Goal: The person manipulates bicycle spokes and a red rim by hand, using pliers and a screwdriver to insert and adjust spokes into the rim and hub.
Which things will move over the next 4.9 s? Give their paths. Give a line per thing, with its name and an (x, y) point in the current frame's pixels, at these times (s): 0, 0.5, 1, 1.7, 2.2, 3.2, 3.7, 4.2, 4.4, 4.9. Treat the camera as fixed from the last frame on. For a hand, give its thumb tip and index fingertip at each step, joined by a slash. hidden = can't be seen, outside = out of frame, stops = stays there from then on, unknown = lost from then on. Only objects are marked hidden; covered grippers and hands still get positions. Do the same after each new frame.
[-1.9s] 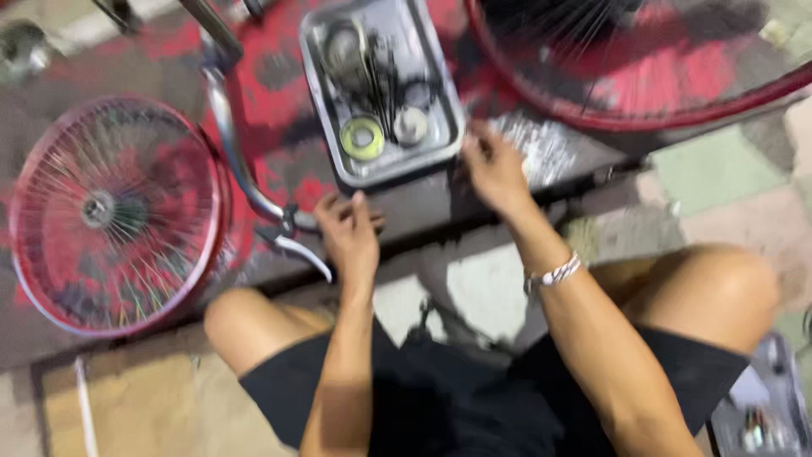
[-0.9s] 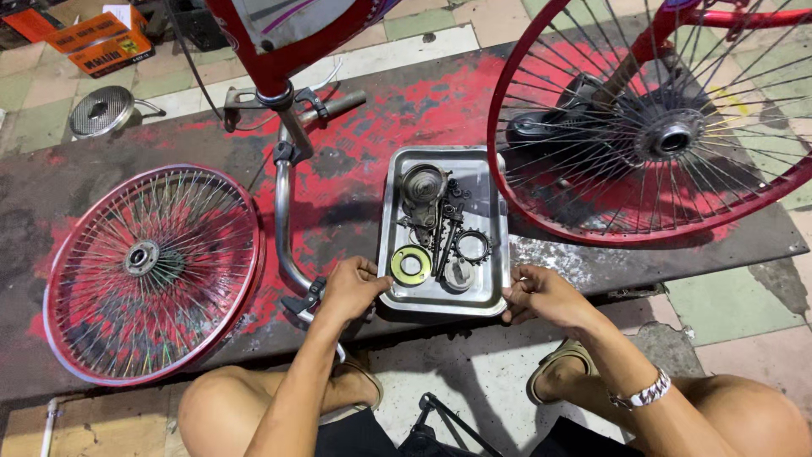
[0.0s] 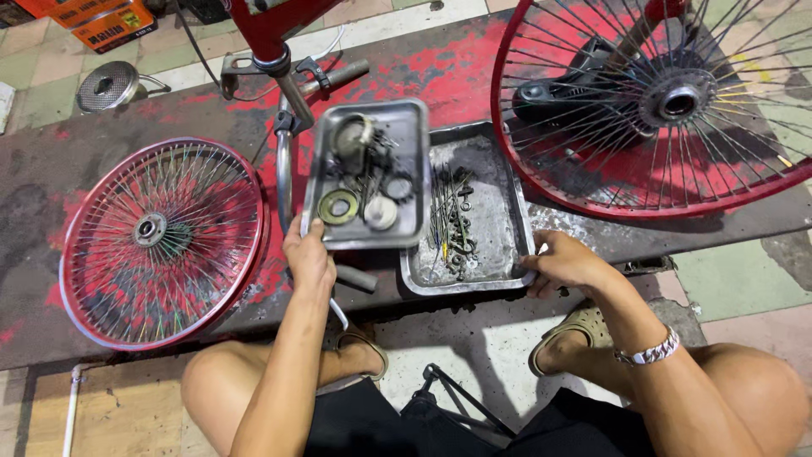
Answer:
shallow metal tray of bearing parts: (368, 174) (346, 152) (361, 136) stops
deep metal tray of spokes: (464, 209) (471, 220) (476, 228) (472, 164) stops
red spoked wheel without tire: (666, 89) (666, 89) (666, 89) (666, 89) (649, 3) (713, 49) (646, 257) (574, 321) (572, 317) (579, 316)
black folding stool: (450, 399) (450, 399) (450, 399) (526, 354) (485, 395) stops
left hand: (318, 219)/(312, 205) (317, 193)/(303, 197) (482, 441)/(488, 409) (515, 400)/(519, 376) (654, 45)/outside (682, 85)/(642, 19) (589, 262)/(592, 213) (498, 298)/(505, 283) (447, 205)/(448, 196) (451, 200)/(448, 197)
right hand: (521, 262)/(525, 257) (524, 267)/(526, 260) (528, 271)/(532, 256) (708, 165)/(701, 157) (705, 184)/(705, 178) outside (715, 290)/(741, 220) (591, 322)/(611, 294) (586, 319)/(607, 292) (599, 298)/(612, 284)

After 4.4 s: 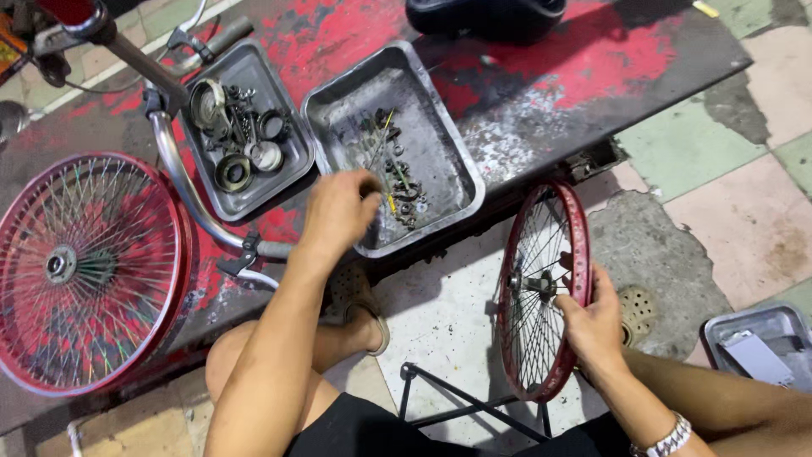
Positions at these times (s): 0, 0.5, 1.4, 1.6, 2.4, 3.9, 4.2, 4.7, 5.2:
red spoked wheel without tire: (543, 289) (543, 284) (558, 267) (558, 266) (556, 264) (547, 267) (548, 264) (547, 266) (541, 292)
thin metal spoke: hidden (381, 161) (480, 261) (474, 259) (487, 264) (505, 269) (510, 271) (524, 271) (532, 280)
left hand: (383, 199)/(382, 187) (390, 189)/(386, 187) (477, 261)/(477, 257) (474, 258)/(474, 257) (490, 261)/(482, 258) (479, 258)/(476, 263) (481, 259)/(479, 265) (510, 265)/(506, 269) (511, 270)/(504, 275)
right hand: (558, 294)/(574, 260) (568, 271)/(579, 252) (605, 252)/(595, 241) (605, 254)/(595, 243) (623, 248)/(591, 243) (611, 253)/(579, 248) (614, 246)/(580, 245) (625, 249)/(593, 257) (579, 280)/(578, 289)

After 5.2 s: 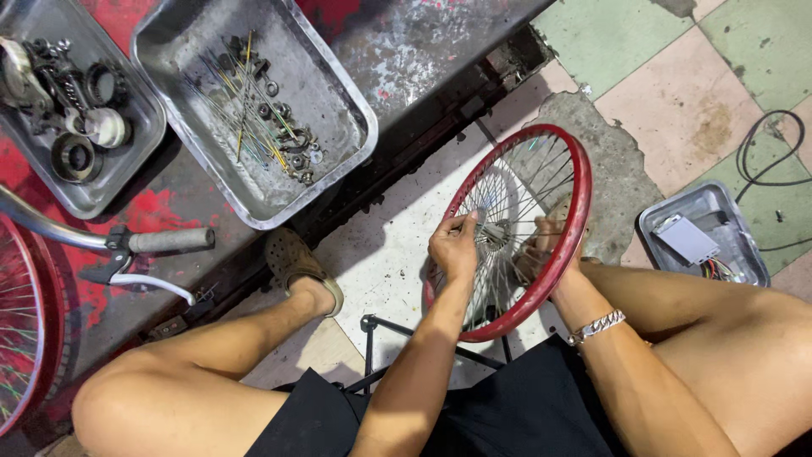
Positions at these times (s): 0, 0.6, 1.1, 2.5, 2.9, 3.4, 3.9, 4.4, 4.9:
red spoked wheel without tire: (507, 234) (500, 247) (507, 238) (492, 223) (490, 229) (489, 233) (478, 264) stops
thin metal spoke: (497, 222) (495, 240) (495, 237) (510, 222) (509, 225) (515, 227) (507, 231) (502, 232) (496, 233)
left hand: (475, 215)/(468, 221) (465, 229)/(459, 232) (473, 238)/(469, 229) (504, 230)/(504, 218) (502, 233)/(503, 227) (505, 234)/(507, 227) (502, 243)/(503, 236) (470, 233)/(473, 229) (480, 242)/(488, 237)
right hand: (545, 214)/(544, 223) (513, 255)/(516, 256) (520, 247)/(516, 250) (534, 216)/(522, 221) (549, 213)/(527, 219) (536, 224)/(529, 219) (524, 228)/(517, 228) (522, 224)/(514, 226) (517, 220)/(508, 223)

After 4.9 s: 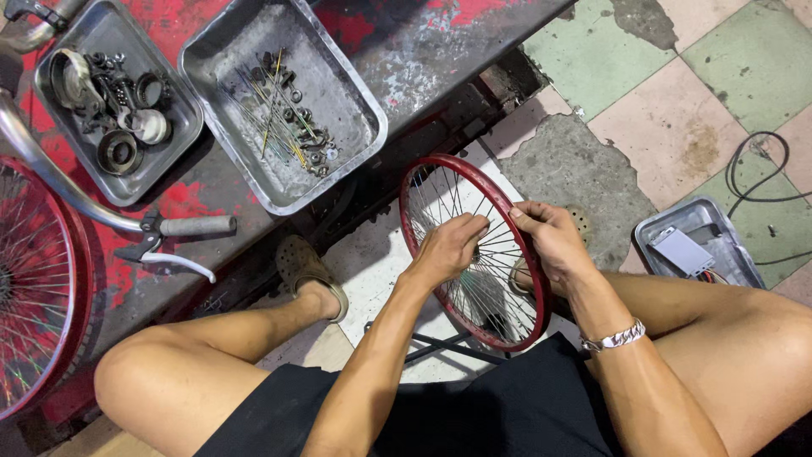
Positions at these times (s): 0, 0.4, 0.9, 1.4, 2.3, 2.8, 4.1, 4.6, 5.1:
red spoked wheel without tire: (475, 251) (467, 255) (468, 255) (485, 222) (475, 228) (474, 238) stops
left hand: (479, 231)/(487, 227) (473, 230)/(484, 225) (473, 232)/(487, 223) (478, 225)/(483, 212) (307, 174)/(303, 166) (310, 176)/(305, 164) (466, 219)/(468, 198) (457, 226)/(465, 203) (464, 228)/(452, 224)
right hand: (515, 210)/(508, 213) (509, 215)/(502, 219) (506, 217)/(499, 220) (499, 225)/(492, 212) (490, 234)/(484, 219) (489, 239)/(483, 220) (468, 254)/(464, 223) (461, 261)/(458, 228) (466, 253)/(456, 223)

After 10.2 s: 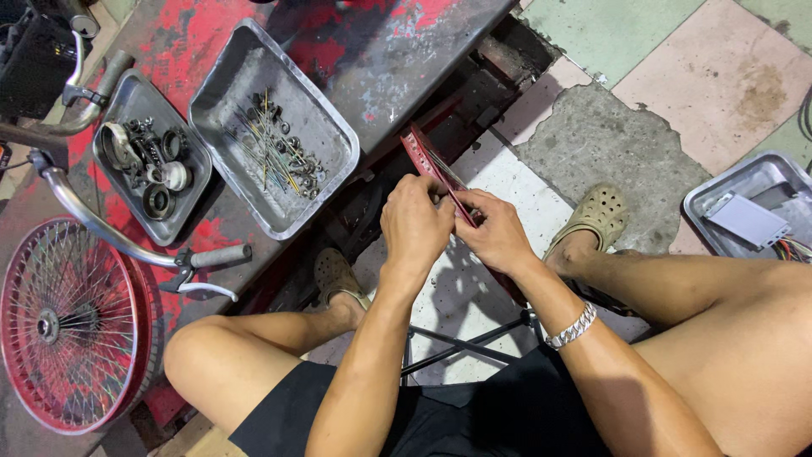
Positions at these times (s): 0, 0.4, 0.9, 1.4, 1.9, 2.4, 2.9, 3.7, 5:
red spoked wheel without tire: (463, 212) (463, 214) (463, 213) (462, 206) (459, 199) (454, 192) (443, 180) (454, 190) (451, 186)
left hand: (452, 197)/(441, 190) (451, 197)/(441, 192) (452, 197)/(439, 190) (454, 196)/(443, 191) (455, 193)/(446, 188) (433, 187)/(432, 177) (453, 184)/(455, 173) (483, 190)/(485, 179) (480, 185)/(478, 175)
right hand: (453, 218)/(453, 195) (455, 217)/(454, 194) (456, 215)/(455, 192) (456, 217)/(458, 190) (453, 217)/(455, 188) (452, 198)/(457, 173) (449, 174)/(448, 166) (456, 183)/(457, 174) (464, 175)/(463, 161)

